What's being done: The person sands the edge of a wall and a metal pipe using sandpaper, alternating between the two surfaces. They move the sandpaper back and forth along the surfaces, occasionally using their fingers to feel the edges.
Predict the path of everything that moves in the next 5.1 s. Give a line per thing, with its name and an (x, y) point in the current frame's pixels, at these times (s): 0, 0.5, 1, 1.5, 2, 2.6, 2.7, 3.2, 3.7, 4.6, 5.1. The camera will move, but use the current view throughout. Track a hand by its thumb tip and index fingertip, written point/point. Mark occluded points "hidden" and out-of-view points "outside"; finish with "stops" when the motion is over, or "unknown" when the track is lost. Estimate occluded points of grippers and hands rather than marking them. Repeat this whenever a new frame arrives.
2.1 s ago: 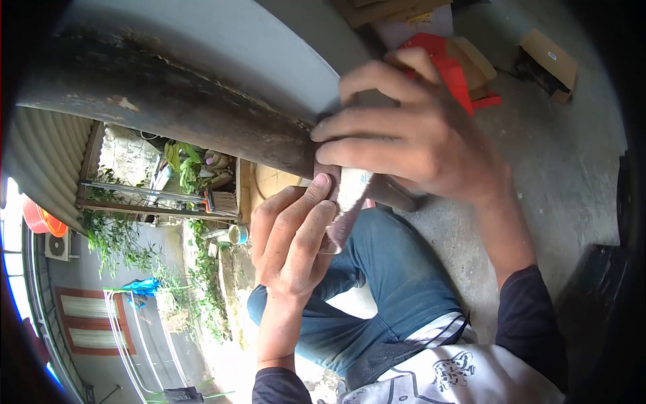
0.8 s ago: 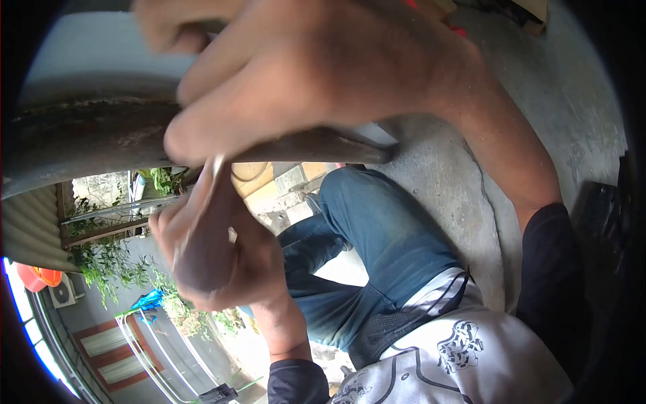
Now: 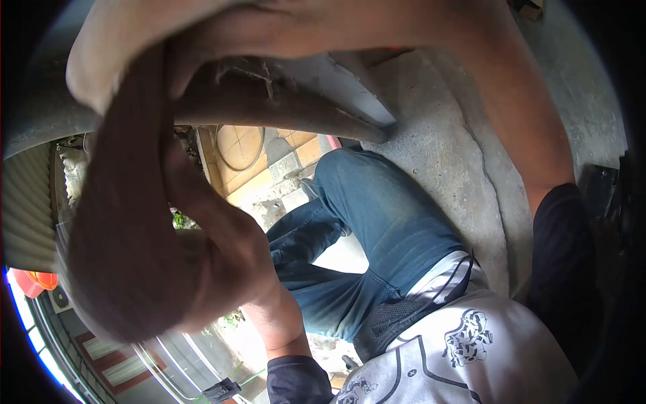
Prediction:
folded reddish-brown sandpaper: (129, 197) (142, 174) (177, 135) (172, 191) (178, 149) (171, 166) (179, 140) (215, 208) (269, 117) (325, 194) (445, 162)
left hand: (173, 141)/(131, 138) (187, 135)/(150, 123) (205, 111)/(166, 104) (197, 124)/(179, 108) (207, 119)/(185, 99) (208, 120)/(181, 105) (203, 118)/(175, 105) (219, 151)/(201, 115) (239, 141)/(211, 116) (304, 213)/(280, 190) (240, 112)/(203, 82)
right hand: (211, 92)/(211, 86) (211, 92)/(212, 88) (223, 74)/(225, 71) (221, 68)/(227, 66) (217, 66)/(223, 67) (214, 66)/(224, 67) (221, 70)/(235, 71) (205, 68)/(217, 68) (241, 66)/(223, 52) (310, 140)/(283, 133) (431, 171)/(418, 144)

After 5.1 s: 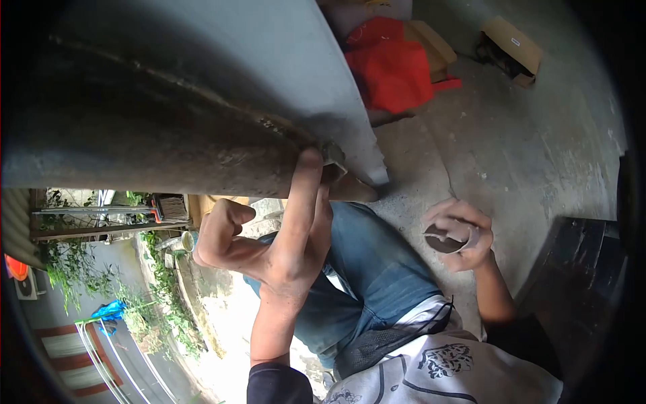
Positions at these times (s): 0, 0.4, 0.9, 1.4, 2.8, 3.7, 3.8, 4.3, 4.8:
folded reddish-brown sandpaper: (447, 236) (373, 187) (421, 187) (378, 170) (544, 231) hidden hidden hidden hidden
left hand: (312, 188)/(297, 158) (314, 189)/(292, 158) (355, 202)/(315, 147) (293, 179)/(233, 182) (341, 197)/(280, 176) (360, 197)/(318, 173) (358, 199)/(317, 173) (365, 195)/(323, 171) (369, 203)/(327, 181)
right hand: (434, 242)/(430, 223) (364, 216)/(367, 184) (403, 211)/(413, 163) (349, 199)/(354, 171) (404, 178)/(528, 57) unknown

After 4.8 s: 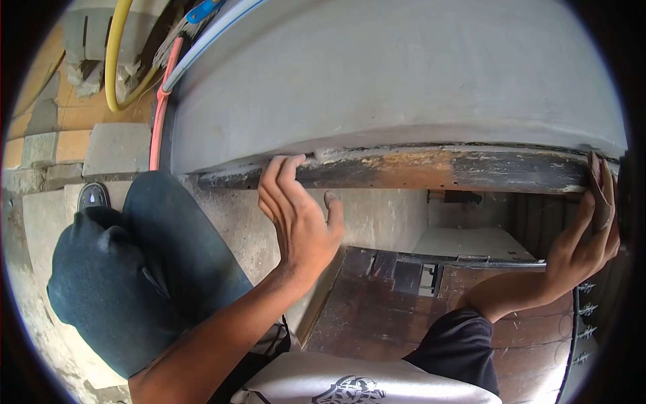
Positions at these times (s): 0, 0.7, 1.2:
folded reddish-brown sandpaper: (600, 190) (501, 188) (456, 188)
left hand: (323, 199)/(298, 155) (336, 207)/(318, 159) (345, 203)/(331, 157)
right hand: (591, 194)/(595, 165) (510, 183)/(503, 158) (481, 189)/(479, 159)

